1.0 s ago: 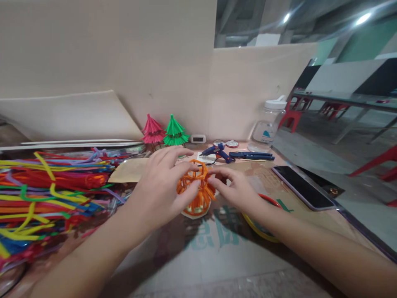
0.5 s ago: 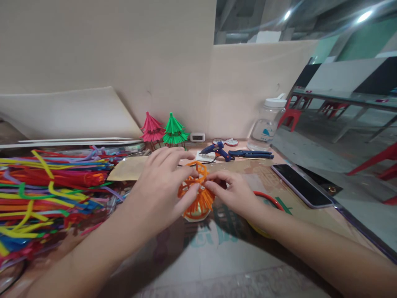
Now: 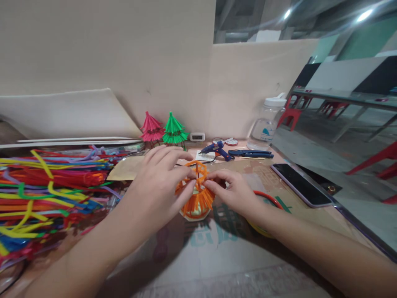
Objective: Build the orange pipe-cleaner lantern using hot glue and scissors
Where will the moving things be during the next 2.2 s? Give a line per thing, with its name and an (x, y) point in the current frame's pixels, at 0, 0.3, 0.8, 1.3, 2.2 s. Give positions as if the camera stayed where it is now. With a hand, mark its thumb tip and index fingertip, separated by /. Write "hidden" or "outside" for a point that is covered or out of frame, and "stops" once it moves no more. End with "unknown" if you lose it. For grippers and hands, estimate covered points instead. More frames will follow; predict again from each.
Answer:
left hand: (193, 178)/(194, 179) (194, 180)/(193, 181) (195, 179)/(194, 181) (196, 181)/(195, 184) (196, 192)/(195, 160)
right hand: (205, 182)/(200, 184) (205, 182)/(200, 185) (205, 183)/(200, 185) (205, 183)/(200, 185) (217, 205)/(216, 175)

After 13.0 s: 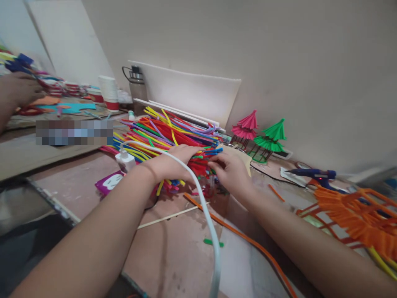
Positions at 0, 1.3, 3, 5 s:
orange pipe cleaner: hidden (230, 172) (323, 251) outside
orange pipe cleaner: hidden hidden (289, 291) outside
left hand: (197, 180)/(205, 154) (200, 157)/(199, 161) (200, 155)/(194, 158) (337, 264)/(333, 260)
right hand: (210, 163)/(207, 166) (239, 155)/(237, 160) (246, 146)/(241, 146) outside

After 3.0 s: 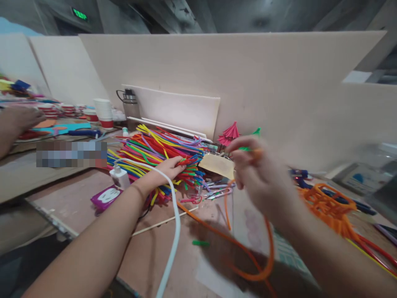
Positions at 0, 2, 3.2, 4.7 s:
orange pipe cleaner: (270, 236) (378, 270) hidden (368, 193)
orange pipe cleaner: (257, 276) outside (391, 248) (391, 248)
orange pipe cleaner: hidden outside (384, 243) (384, 243)
left hand: (188, 167)/(184, 170) (304, 254)/(303, 251) (351, 250)/(332, 247) (366, 190)/(368, 200)
right hand: (217, 159)/(215, 158) outside outside (388, 210)/(370, 207)

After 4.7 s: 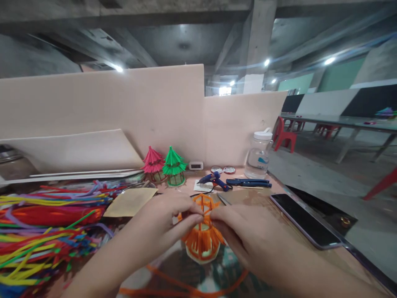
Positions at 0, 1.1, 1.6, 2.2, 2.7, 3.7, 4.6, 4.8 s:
orange pipe cleaner: (207, 214) (214, 199) (214, 200) (207, 204) (210, 207) stops
left hand: (200, 215)/(201, 226) (198, 226)/(199, 189) (214, 241)/(210, 189) (196, 205)/(198, 206) (195, 205)/(194, 209) (193, 209)/(195, 209) stops
right hand: (221, 225)/(211, 226) (229, 203)/(226, 204) (226, 204)/(223, 204) (221, 206)/(215, 207) (230, 208)/(228, 215) (230, 211)/(227, 215) (228, 214)/(227, 216) (228, 214)/(227, 216)

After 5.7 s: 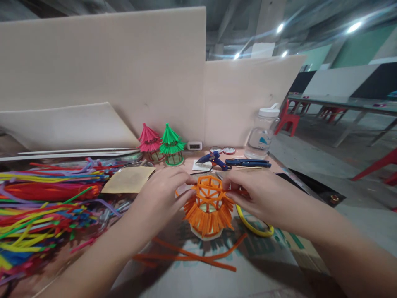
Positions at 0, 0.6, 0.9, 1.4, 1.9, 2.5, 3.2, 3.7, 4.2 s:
orange pipe cleaner: (209, 186) (209, 186) (210, 185) (209, 186) (211, 181) (218, 183) (173, 156) (173, 156) (179, 159)
left hand: (194, 188)/(196, 186) (193, 187)/(194, 188) (193, 187)/(195, 187) (193, 187)/(194, 187) (193, 184)/(197, 174) (214, 212)/(235, 198) (179, 167)/(175, 174) (174, 164)/(176, 172) (176, 171)/(178, 177)
right hand: (231, 191)/(229, 194) (233, 189)/(234, 194) (232, 188)/(229, 192) (229, 190)/(229, 194) (233, 184)/(232, 186) (229, 190)/(226, 196) (254, 194)/(249, 188) unknown

